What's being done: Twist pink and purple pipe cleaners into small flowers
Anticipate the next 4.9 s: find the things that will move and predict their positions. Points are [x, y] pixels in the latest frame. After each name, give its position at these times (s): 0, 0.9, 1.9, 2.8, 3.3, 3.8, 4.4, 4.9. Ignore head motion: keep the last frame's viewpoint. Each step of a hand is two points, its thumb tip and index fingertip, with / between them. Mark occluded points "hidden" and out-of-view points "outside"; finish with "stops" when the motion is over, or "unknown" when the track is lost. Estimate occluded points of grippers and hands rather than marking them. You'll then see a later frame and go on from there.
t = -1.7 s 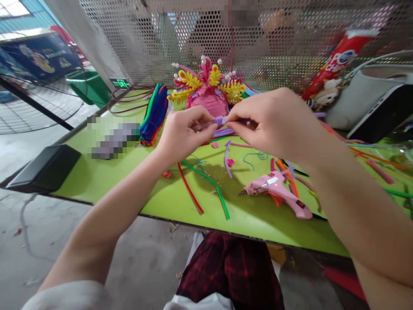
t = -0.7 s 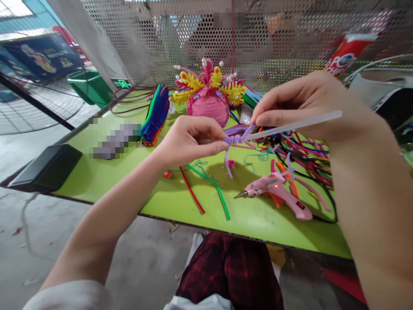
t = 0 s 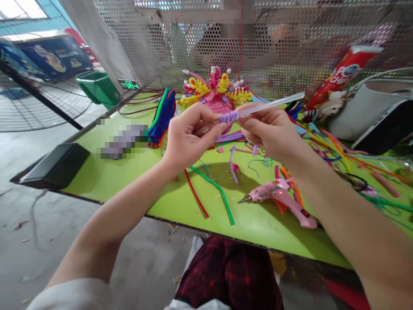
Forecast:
purple pipe cleaner: [229, 117] [245, 141] [249, 141] [246, 139] [258, 156] [266, 153] [266, 164] [259, 167]
translucent glue stick: [261, 106] [282, 136] [301, 127] [285, 112] [285, 115] [288, 115] [304, 116] [273, 115]
left hand: [233, 129]/[218, 130] [242, 147]/[249, 143] [245, 146]/[239, 146] [251, 148]/[248, 140] [249, 146]/[251, 139] [253, 148]/[245, 146] [253, 153]/[246, 146] [257, 151]/[239, 149]
right hand: [236, 118]/[233, 120] [247, 137]/[248, 139] [256, 135]/[253, 139] [244, 144]/[243, 146] [246, 148]/[252, 150] [245, 142]/[247, 154] [242, 143]/[254, 164] [246, 143]/[254, 158]

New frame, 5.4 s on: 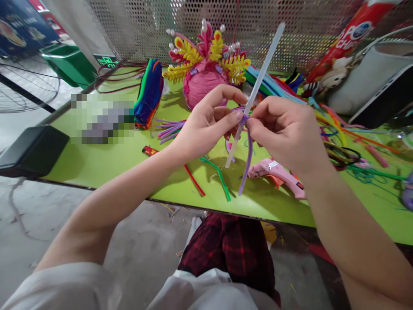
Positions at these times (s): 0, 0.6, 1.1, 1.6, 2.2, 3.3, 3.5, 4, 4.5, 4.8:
purple pipe cleaner: [245, 121] [246, 119] [279, 111] [277, 178] [270, 139] [272, 128] [277, 130] [280, 126] [286, 124] [287, 127]
translucent glue stick: [256, 91] [254, 141] [260, 149] [307, 94] [279, 115] [300, 115] [312, 117] [320, 117] [331, 109] [337, 122]
left hand: [252, 117]/[246, 108] [247, 132]/[248, 114] [284, 104]/[288, 101] [300, 128]/[266, 139] [284, 146]/[272, 128] [261, 134]/[260, 132] [266, 134]/[265, 130] [271, 134]/[270, 131] [278, 132]/[276, 137] [277, 135]/[277, 131]
right hand: [244, 124]/[257, 130] [245, 122]/[257, 132] [274, 123]/[286, 128] [273, 134]/[277, 141] [271, 137]/[276, 148] [270, 131]/[272, 134] [275, 127]/[274, 135] [275, 136]/[277, 136] [286, 132]/[278, 139] [288, 136]/[281, 129]

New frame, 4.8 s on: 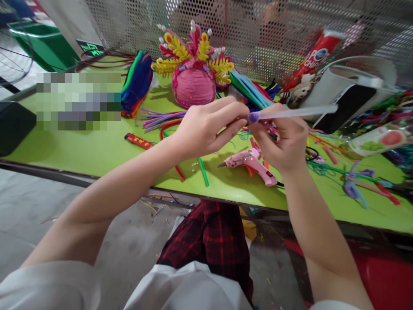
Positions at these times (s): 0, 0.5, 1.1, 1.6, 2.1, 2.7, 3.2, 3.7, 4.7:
purple pipe cleaner: [254, 117] [246, 123] [242, 130] [243, 132] [244, 143] [269, 126] [250, 134] [252, 138] [257, 139]
translucent glue stick: [287, 113] [237, 123] [235, 129] [235, 129] [233, 142] hidden hidden hidden hidden
left hand: [244, 121]/[248, 121] [236, 127]/[236, 126] [232, 132]/[226, 132] [226, 137]/[227, 134] [224, 146]/[222, 146] [190, 120]/[189, 116] [244, 136]/[248, 136] [246, 141]/[245, 143] [254, 146]/[249, 139]
right hand: [254, 124]/[250, 119] [246, 131]/[241, 118] [240, 129]/[235, 128] [240, 133]/[240, 130] [239, 143]/[240, 141] [265, 134]/[268, 122] [245, 141]/[254, 140] [245, 149]/[257, 140] [252, 143]/[259, 145]

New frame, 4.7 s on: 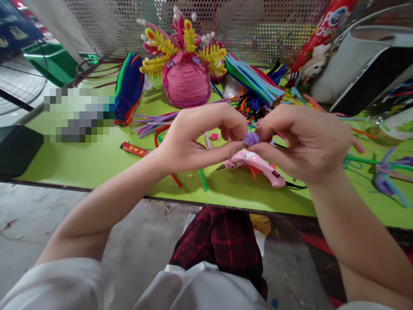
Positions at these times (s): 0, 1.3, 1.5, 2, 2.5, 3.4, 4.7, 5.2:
purple pipe cleaner: [251, 139] [268, 117] [274, 109] [280, 99] [264, 109] [243, 127] [242, 127] [241, 121]
left hand: [247, 150]/[242, 140] [246, 145]/[267, 122] [251, 151]/[272, 120] [249, 163]/[292, 116] [246, 141]/[257, 122] [244, 140]/[242, 129] [246, 131]/[244, 133] [249, 127]/[243, 129]
right hand: [247, 145]/[254, 147] [257, 138]/[258, 145] [263, 128]/[258, 131] [281, 118]/[274, 106] [270, 120]/[267, 111] [251, 131]/[249, 136] [246, 134]/[244, 137] [245, 133]/[246, 136]

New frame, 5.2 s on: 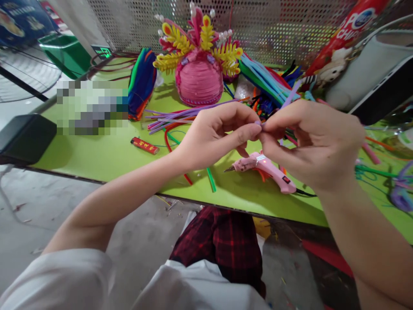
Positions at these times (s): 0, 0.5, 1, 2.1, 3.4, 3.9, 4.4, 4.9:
purple pipe cleaner: [259, 125] [256, 123] [257, 114] [245, 114] [252, 118] [254, 113] [244, 138] [232, 160]
left hand: [269, 132]/[260, 133] [262, 126]/[259, 127] [255, 128]/[254, 120] [249, 114]/[256, 113] [249, 121]/[252, 123] [253, 112]/[256, 120] [254, 119]/[248, 131] [253, 145]/[245, 154]
right hand: [261, 137]/[263, 140] [241, 118]/[239, 112] [261, 124]/[256, 122] [239, 116]/[247, 120] [247, 124]/[254, 129] [255, 128]/[245, 128] [244, 154]/[269, 156] [244, 174]/[259, 183]

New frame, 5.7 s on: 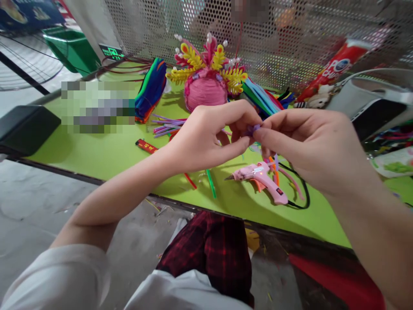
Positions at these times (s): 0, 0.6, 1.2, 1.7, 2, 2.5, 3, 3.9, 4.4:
purple pipe cleaner: [254, 129] [251, 128] [256, 126] [254, 124] [256, 138] [256, 128] [252, 132] [249, 115] [247, 115]
left hand: [248, 139]/[258, 133] [260, 133]/[253, 129] [258, 131]/[260, 126] [262, 133]/[260, 128] [261, 144]/[263, 138] [268, 131]/[256, 130] [262, 121]/[255, 136] [250, 121]/[254, 111] [250, 113]/[248, 110]
right hand: [253, 133]/[259, 141] [247, 132]/[252, 133] [251, 130]/[256, 132] [246, 133]/[252, 132] [247, 141]/[254, 140] [254, 132]/[251, 136] [251, 144]/[250, 146] [245, 119]/[247, 124] [241, 121]/[245, 128]

